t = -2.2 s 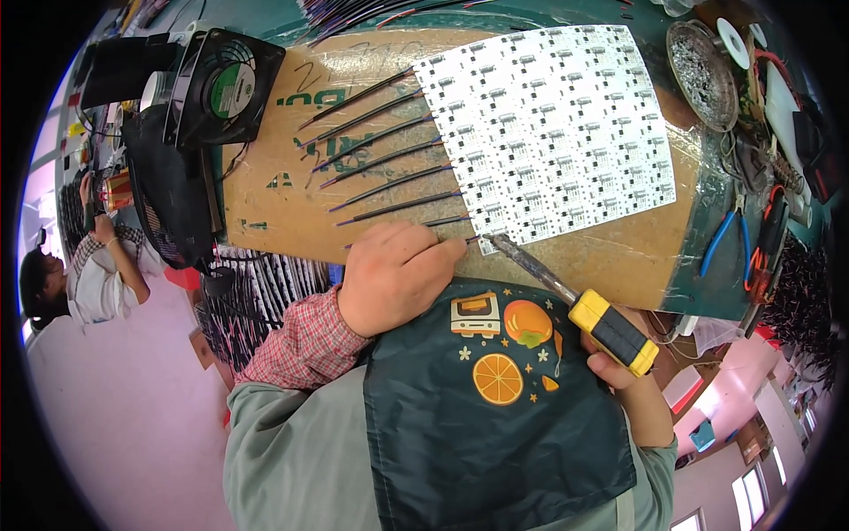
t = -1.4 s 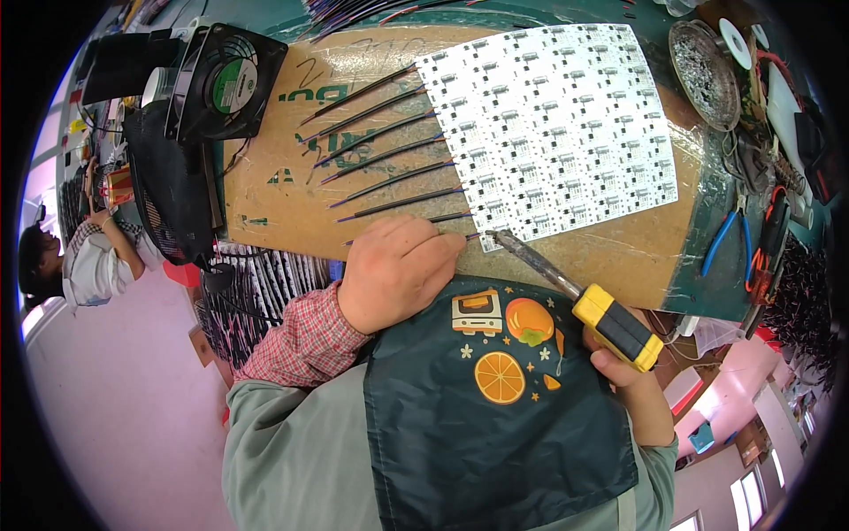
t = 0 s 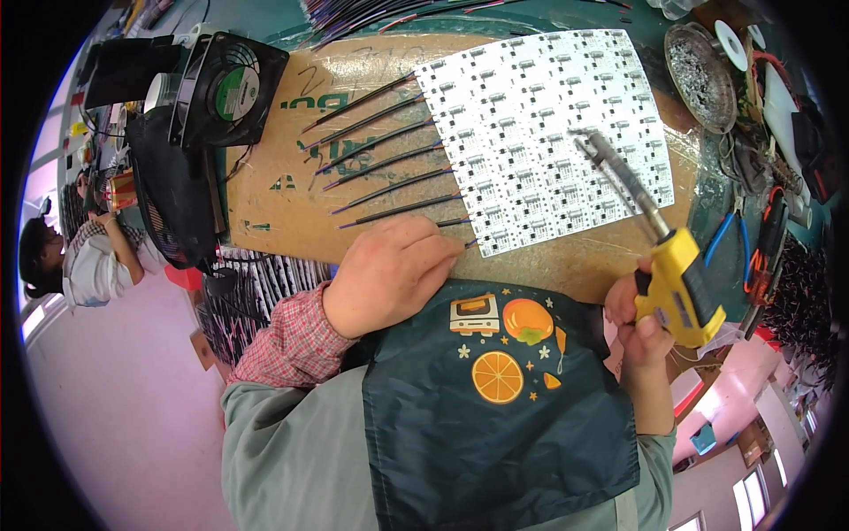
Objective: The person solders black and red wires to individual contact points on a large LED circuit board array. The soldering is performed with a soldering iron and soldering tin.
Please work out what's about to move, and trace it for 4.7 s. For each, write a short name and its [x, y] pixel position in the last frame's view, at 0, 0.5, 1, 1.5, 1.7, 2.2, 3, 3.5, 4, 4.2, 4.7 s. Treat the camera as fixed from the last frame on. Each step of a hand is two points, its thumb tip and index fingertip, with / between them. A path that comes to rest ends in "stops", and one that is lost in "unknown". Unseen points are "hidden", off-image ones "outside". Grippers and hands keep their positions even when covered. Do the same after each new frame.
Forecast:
yellow soldering gun: [673, 263] [681, 223] [681, 213] [682, 212] [682, 211] [686, 213] [652, 195] [647, 190] [591, 152] [571, 145] [576, 140]
bunch of black wires with red tips: hidden outside outside outside outside outside [322, 52] [337, 55] [361, 86] [368, 89] [361, 70]
single black wire: [414, 248] [404, 271] stops
left hand: [444, 261]/[453, 249] [410, 161]/[412, 139] outside outside outside outside [366, 59]/[357, 61] [387, 62]/[394, 47] [420, 87]/[417, 74] [422, 92]/[416, 80] [404, 86]/[413, 68]
right hand: [641, 324]/[631, 251] [654, 273]/[647, 209] [655, 267]/[645, 206] [655, 264]/[645, 204] [656, 264]/[645, 206] [660, 266]/[649, 205] [621, 248]/[622, 200] [616, 246]/[618, 201] [574, 244]/[570, 183] [562, 229]/[562, 195] [567, 217]/[562, 169]

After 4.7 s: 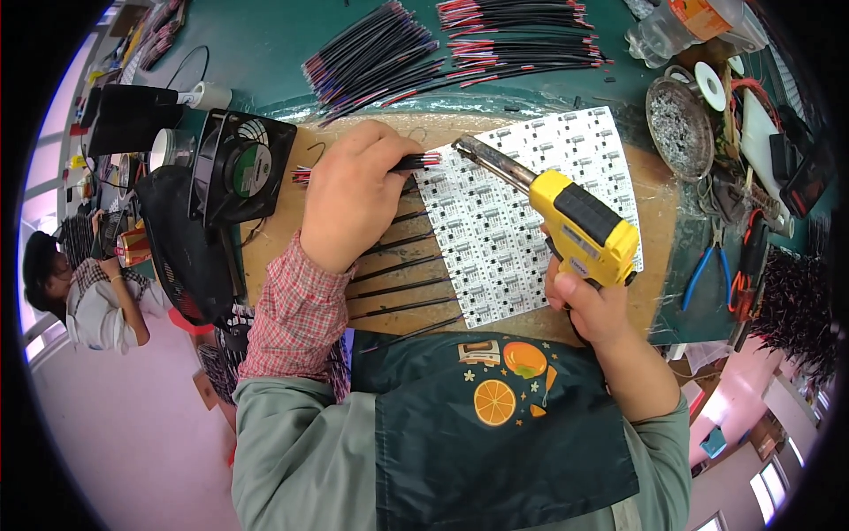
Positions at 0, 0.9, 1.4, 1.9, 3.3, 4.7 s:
left hand: [406, 167]/[414, 149] [421, 172]/[419, 160] [424, 169]/[418, 158] unknown
right hand: [556, 281]/[550, 232] [554, 270]/[546, 238] [556, 272]/[549, 228] [556, 277]/[550, 241] [552, 285]/[546, 249] [552, 283]/[545, 251]

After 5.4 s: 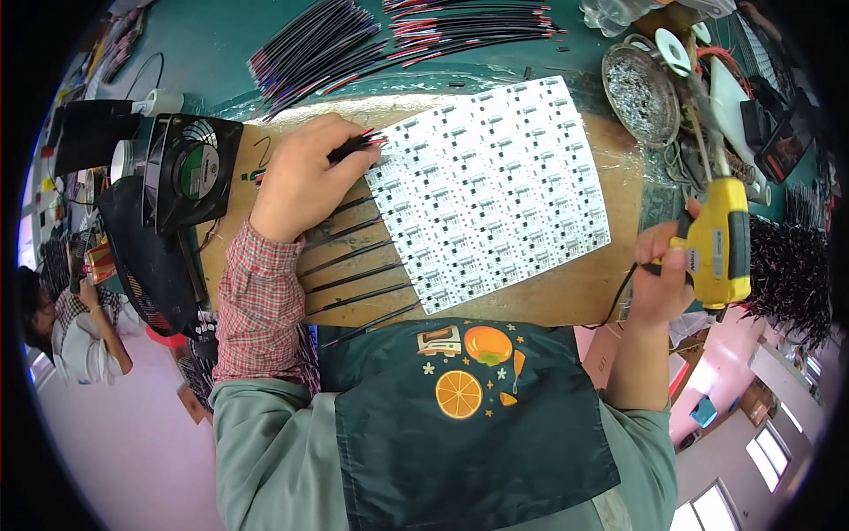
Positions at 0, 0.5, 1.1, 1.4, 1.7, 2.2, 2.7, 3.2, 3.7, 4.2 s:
yellow soldering gun: [719, 219] [614, 199] [526, 217] [523, 214] [522, 208] [519, 204] [528, 205] [524, 208] [530, 213] [522, 212]
bunch of black wires with red tips: [322, 159] [305, 143] [327, 181] [333, 180] [336, 184] [336, 183] stops
left hand: [369, 154]/[363, 139] [349, 133]/[346, 116] [369, 170]/[365, 154] [382, 172]/[371, 159] [382, 173]/[370, 165] [383, 172]/[365, 166] [383, 171]/[368, 161] stops
right hand: [668, 232]/[679, 192] [588, 260]/[582, 205] [521, 294]/[515, 247] [517, 288]/[516, 259] [521, 280]/[514, 237] [522, 275]/[516, 241] [527, 276]/[515, 230] [526, 279]/[518, 243] [528, 282]/[523, 232] [521, 283]/[515, 240]

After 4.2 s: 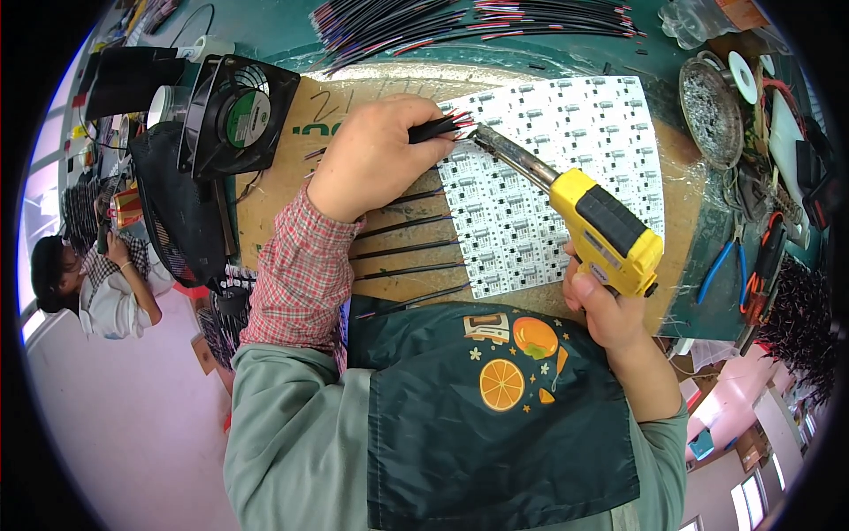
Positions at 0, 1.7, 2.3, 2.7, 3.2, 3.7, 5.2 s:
yellow soldering gun: [584, 208] [606, 213] [585, 235] [582, 236] [590, 242] [587, 241] [603, 250]
bunch of black wires with red tips: [393, 142] [359, 123] [408, 171] [407, 173] [405, 171] [405, 171] [398, 170]
left hand: [446, 145]/[434, 130] [423, 117]/[418, 87] [457, 170]/[441, 158] [457, 170]/[436, 162] [455, 167]/[438, 158] [457, 171]/[448, 154] [455, 172]/[447, 157]
right hand: [575, 281]/[572, 236] [590, 284]/[581, 230] [571, 306]/[571, 256] [569, 304]/[568, 273] [574, 312]/[576, 256] [570, 310]/[569, 274] [580, 318]/[575, 283]

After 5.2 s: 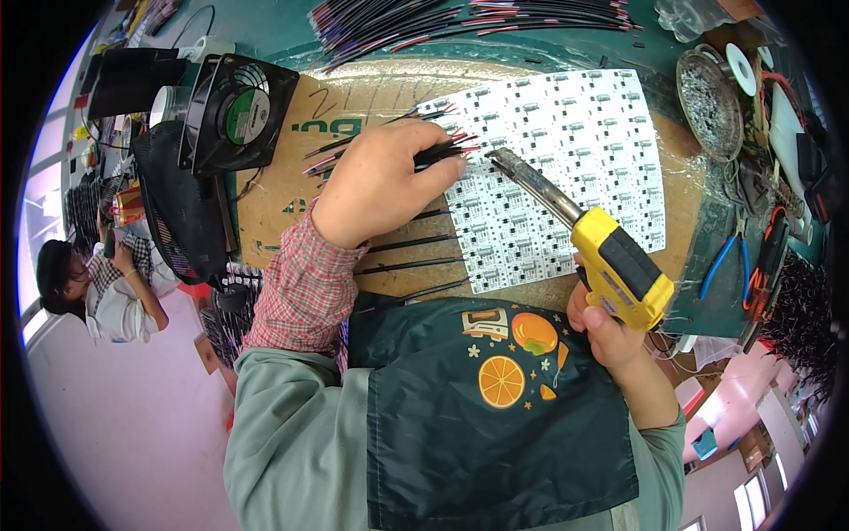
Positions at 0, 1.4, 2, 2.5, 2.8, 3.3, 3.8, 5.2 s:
yellow soldering gun: [602, 244] [602, 254] [602, 255] [588, 257] [587, 256] [584, 256] [592, 261] [591, 268]
bunch of black wires with red tips: [395, 166] [398, 173] [399, 185] [407, 198] [406, 199] [409, 198] stops
left hand: [452, 167]/[444, 153] [456, 171]/[442, 156] [446, 185]/[442, 168] [456, 196]/[450, 183] stops
right hand: [580, 313]/[575, 278] [580, 322]/[581, 266] [582, 321]/[580, 300] [571, 322]/[571, 299] [570, 323]/[572, 278] [568, 322]/[570, 300] [573, 328]/[574, 279] [574, 333]/[574, 287]

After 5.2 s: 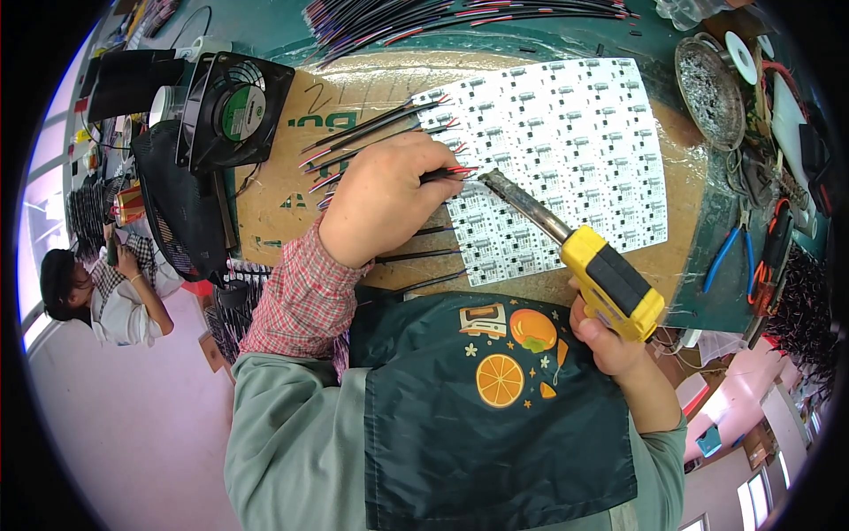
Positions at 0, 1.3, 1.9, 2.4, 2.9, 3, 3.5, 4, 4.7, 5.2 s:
yellow soldering gun: [592, 260] [597, 274] [588, 270] [595, 275] [591, 275] [591, 275] [597, 280] [594, 281] [609, 278] [611, 284]
bunch of black wires with red tips: [402, 185] [407, 215] [409, 215] [406, 212] [406, 209] [406, 209] [406, 210] [406, 208] [400, 202] [420, 245]
left hand: [455, 187]/[448, 172] [459, 212]/[453, 202] [460, 211]/[451, 203] [458, 209]/[448, 199] [458, 212]/[451, 197] [458, 212]/[452, 196] [458, 211]/[451, 197] [460, 211]/[456, 197] [458, 202]/[448, 189] [452, 243]/[471, 225]
right hand: [574, 328]/[574, 281] [578, 337]/[579, 284] [575, 333]/[580, 314] [576, 341]/[578, 289] [576, 337]/[580, 317] [576, 337]/[581, 319] [579, 345]/[581, 291] [578, 342]/[582, 321] [591, 339]/[587, 323] [590, 344]/[588, 326]

